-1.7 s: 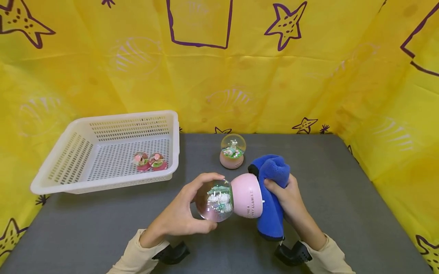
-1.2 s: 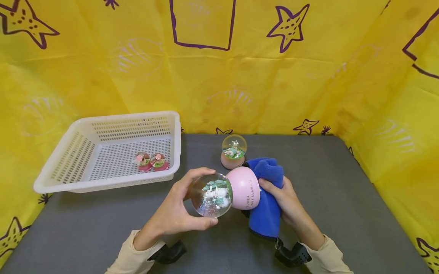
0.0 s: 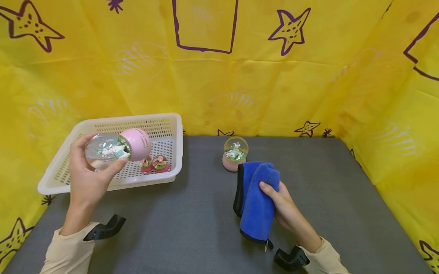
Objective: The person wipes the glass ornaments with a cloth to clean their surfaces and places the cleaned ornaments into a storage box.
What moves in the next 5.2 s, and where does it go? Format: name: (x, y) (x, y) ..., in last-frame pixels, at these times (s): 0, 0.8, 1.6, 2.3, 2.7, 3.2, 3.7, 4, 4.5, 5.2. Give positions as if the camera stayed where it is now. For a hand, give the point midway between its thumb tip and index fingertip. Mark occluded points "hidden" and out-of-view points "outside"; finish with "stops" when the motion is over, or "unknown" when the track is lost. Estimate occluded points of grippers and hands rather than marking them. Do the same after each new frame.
large snow globe with pink base: (118, 148) (114, 156) (119, 160) stops
left hand: (106, 147) (104, 150) (112, 153) (119, 144) (160, 148) (192, 150) (214, 154) (220, 156) (228, 156) (234, 162)
right hand: (257, 182) (250, 187) (249, 187) (251, 186) (252, 185) (256, 183) (259, 180) (260, 179) stops

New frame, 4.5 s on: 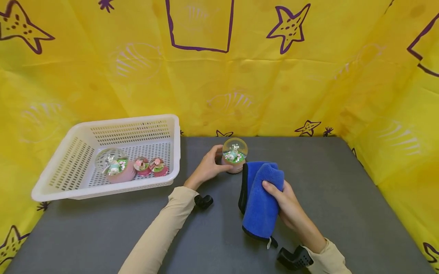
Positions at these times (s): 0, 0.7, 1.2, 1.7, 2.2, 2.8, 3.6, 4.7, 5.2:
large snow globe with pink base: (235, 155) (233, 156) (227, 167) (223, 175) (235, 187) (236, 190) (231, 182) (238, 197) (237, 195)
blue cleaning cloth: (262, 199) (261, 199) (263, 195) (263, 191) (266, 194) (271, 196) (265, 191) (271, 201) (271, 199)
left hand: (227, 158) (233, 164) (224, 174) (220, 182) (228, 188) (229, 191) (222, 184) (232, 201) (232, 195)
right hand: (261, 182) (262, 181) (265, 178) (269, 174) (268, 180) (268, 179) (263, 181) (267, 181) (268, 183)

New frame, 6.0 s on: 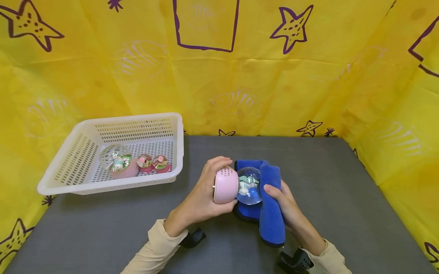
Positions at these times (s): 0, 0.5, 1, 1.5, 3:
left hand: (232, 185) (229, 178) (235, 194) (231, 178) (238, 189)

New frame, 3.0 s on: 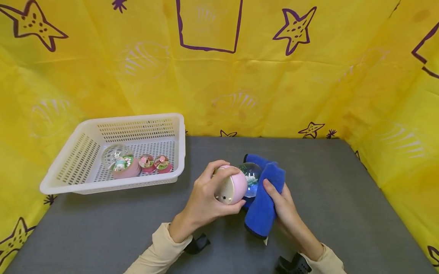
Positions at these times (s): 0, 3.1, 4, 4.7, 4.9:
blue cleaning cloth: (265, 195) (273, 199) (277, 198) stops
right hand: (263, 178) (266, 181) (276, 181) (272, 176) (273, 177)

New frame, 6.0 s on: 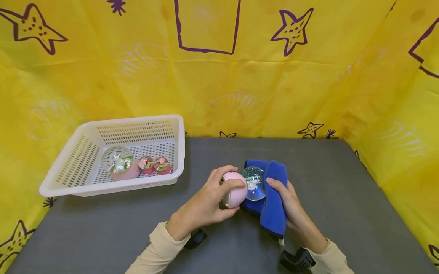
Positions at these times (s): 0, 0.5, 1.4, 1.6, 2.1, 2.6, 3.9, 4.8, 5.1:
large snow globe with pink base: (244, 187) (242, 189) (236, 192) (234, 194) (232, 205) (228, 193) (237, 192) stops
blue cleaning cloth: (272, 197) (272, 195) (265, 199) (263, 199) (266, 198) (274, 190) (263, 204) (265, 196) (265, 196)
left hand: (240, 199) (238, 192) (234, 192) (234, 194) (237, 202) (230, 191) (239, 195) (239, 189) (241, 195)
right hand: (267, 178) (267, 180) (259, 183) (257, 186) (260, 185) (273, 175) (257, 183) stops

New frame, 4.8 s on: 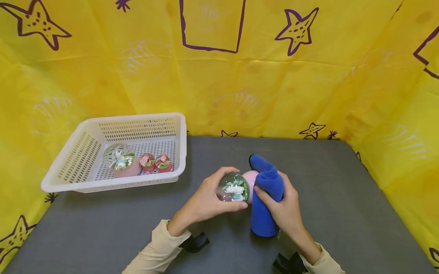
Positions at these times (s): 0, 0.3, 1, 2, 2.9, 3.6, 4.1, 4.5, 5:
large snow globe with pink base: (239, 189) (239, 190) (243, 197) (243, 196) (249, 209) (245, 200) (243, 184) (234, 179) (235, 181)
blue cleaning cloth: (266, 196) (266, 196) (270, 197) (271, 198) (278, 206) (279, 203) (278, 200) (265, 194) (271, 192)
left hand: (241, 189) (243, 194) (250, 211) (242, 201) (246, 214) (241, 204) (236, 195) (234, 187) (230, 185)
right hand: (260, 181) (260, 182) (264, 180) (266, 180) (262, 188) (267, 183) (272, 180) (260, 182) (269, 180)

